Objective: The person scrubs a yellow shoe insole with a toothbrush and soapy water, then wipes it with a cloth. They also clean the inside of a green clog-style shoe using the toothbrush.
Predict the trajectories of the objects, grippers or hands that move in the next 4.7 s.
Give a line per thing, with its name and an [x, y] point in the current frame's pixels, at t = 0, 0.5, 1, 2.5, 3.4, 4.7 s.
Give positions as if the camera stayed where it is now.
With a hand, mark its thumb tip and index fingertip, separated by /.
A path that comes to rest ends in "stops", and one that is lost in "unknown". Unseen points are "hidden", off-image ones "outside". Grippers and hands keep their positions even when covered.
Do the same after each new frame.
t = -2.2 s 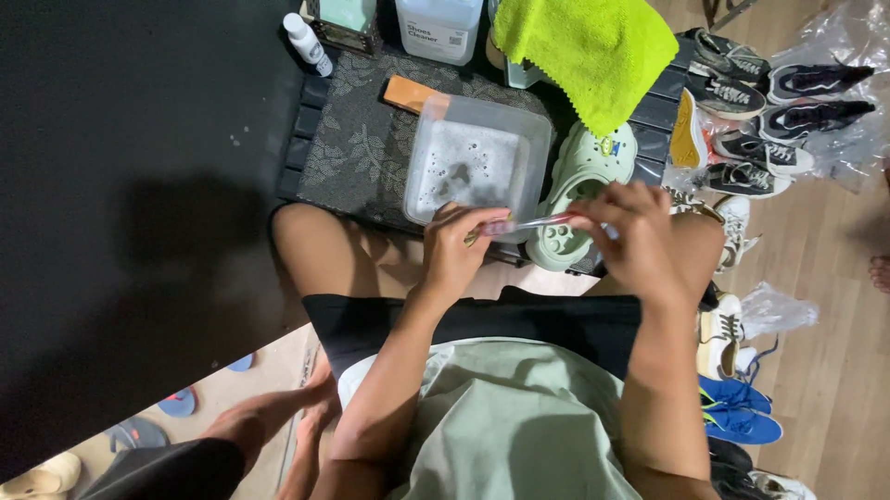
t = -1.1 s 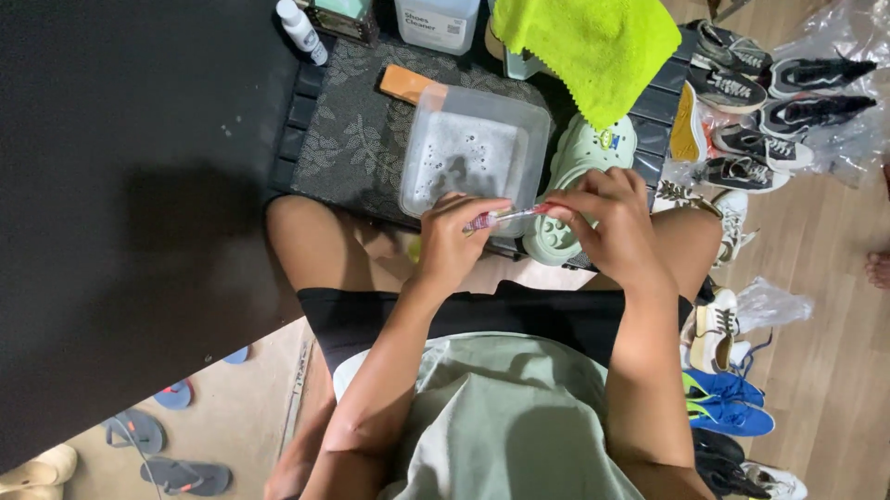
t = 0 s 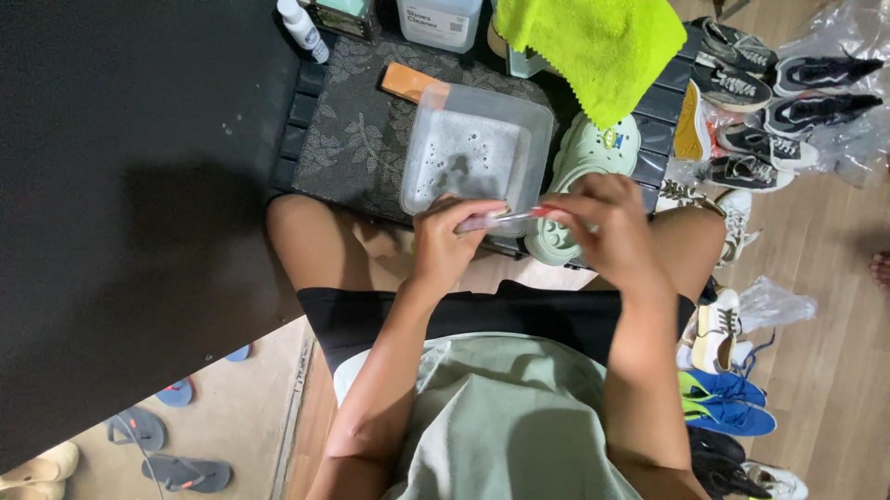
red and clear toothbrush: [526, 214] [549, 212] [526, 218] [521, 225] [523, 230] [544, 218]
yellow shoe insole: hidden [465, 225] [455, 234] [449, 237] [460, 239] [466, 231]
left hand: [490, 224]/[501, 206] [484, 224]/[499, 208] [487, 228]/[498, 210] [448, 222]/[455, 201] [465, 235]/[472, 220] [482, 226]/[491, 217]
right hand: [551, 215]/[545, 204] [568, 214]/[562, 206] [556, 215]/[546, 206] [540, 248]/[535, 228] [546, 249]/[541, 234] [551, 224]/[550, 217]

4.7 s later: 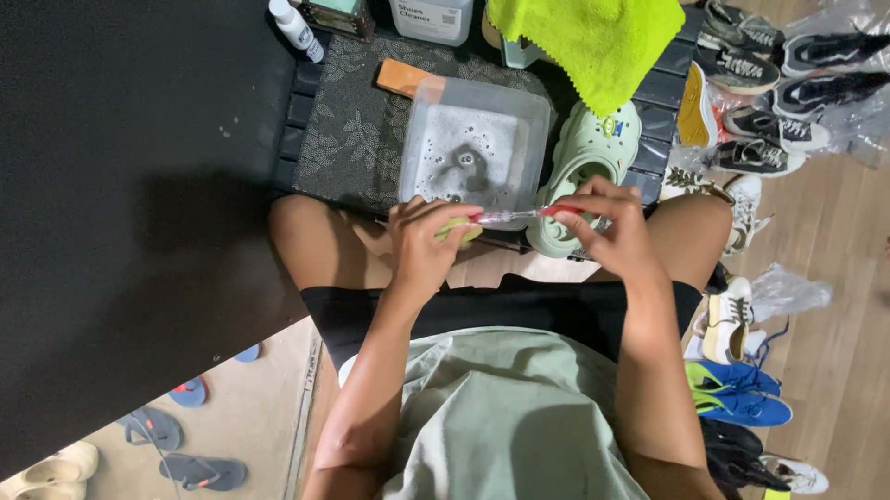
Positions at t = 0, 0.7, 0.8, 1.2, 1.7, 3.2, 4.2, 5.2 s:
red and clear toothbrush: [540, 212] [514, 215] [523, 212] [534, 207] [514, 203] [552, 157] [534, 182] [542, 175]
yellow shoe insole: [460, 229] [456, 231] [466, 234] [458, 224] [463, 235] [464, 209] hidden [470, 227]
left hand: [477, 223]/[484, 214] [484, 224]/[493, 209] [482, 221]/[492, 207] [482, 220]/[487, 206] [479, 220]/[484, 205] [489, 203]/[476, 179] [502, 215]/[501, 190] [501, 214]/[495, 192]
right hand: [547, 219]/[546, 211] [531, 218]/[529, 210] [540, 215]/[539, 208] [545, 208]/[540, 197] [529, 202]/[522, 190] [555, 148]/[568, 134] [549, 166]/[566, 145] [556, 160]/[572, 139]

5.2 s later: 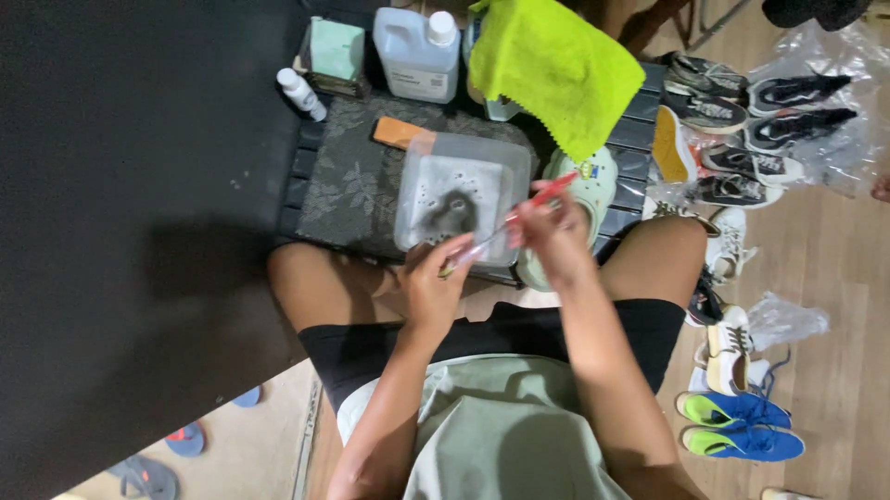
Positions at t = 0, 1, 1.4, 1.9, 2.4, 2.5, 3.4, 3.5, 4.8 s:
red and clear toothbrush: [516, 217] [528, 213] [503, 222] [525, 208] [498, 225] [525, 208] [526, 204] [509, 215] [491, 226]
right hand: [527, 203]/[541, 184] [530, 202]/[543, 184] [513, 206]/[535, 182] [529, 196]/[544, 177] [512, 203]/[526, 182] [526, 196]/[539, 176] [531, 192]/[547, 172] [517, 199]/[533, 177] [502, 206]/[517, 183]

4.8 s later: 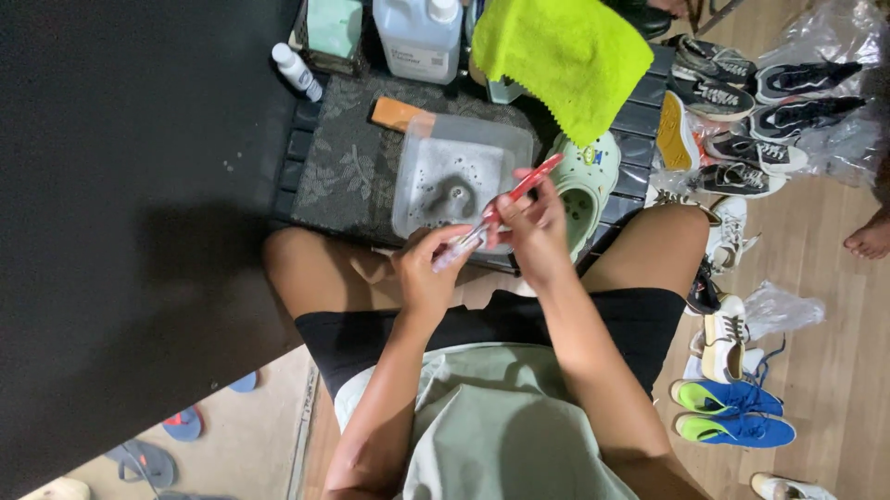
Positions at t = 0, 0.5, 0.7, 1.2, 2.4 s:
red and clear toothbrush: [496, 214] [524, 201] [506, 211] [513, 208] [528, 198]
yellow shoe insole: hidden [451, 253] [467, 266] [445, 254] [420, 258]
left hand: [477, 248]/[468, 228] [480, 250]/[469, 229] [477, 248]/[468, 226] [478, 246]/[471, 227] [392, 230]/[384, 211]
right hand: [509, 193]/[525, 170] [536, 181]/[551, 158] [522, 189]/[538, 165] [521, 189]/[536, 165] [528, 194]/[547, 185]

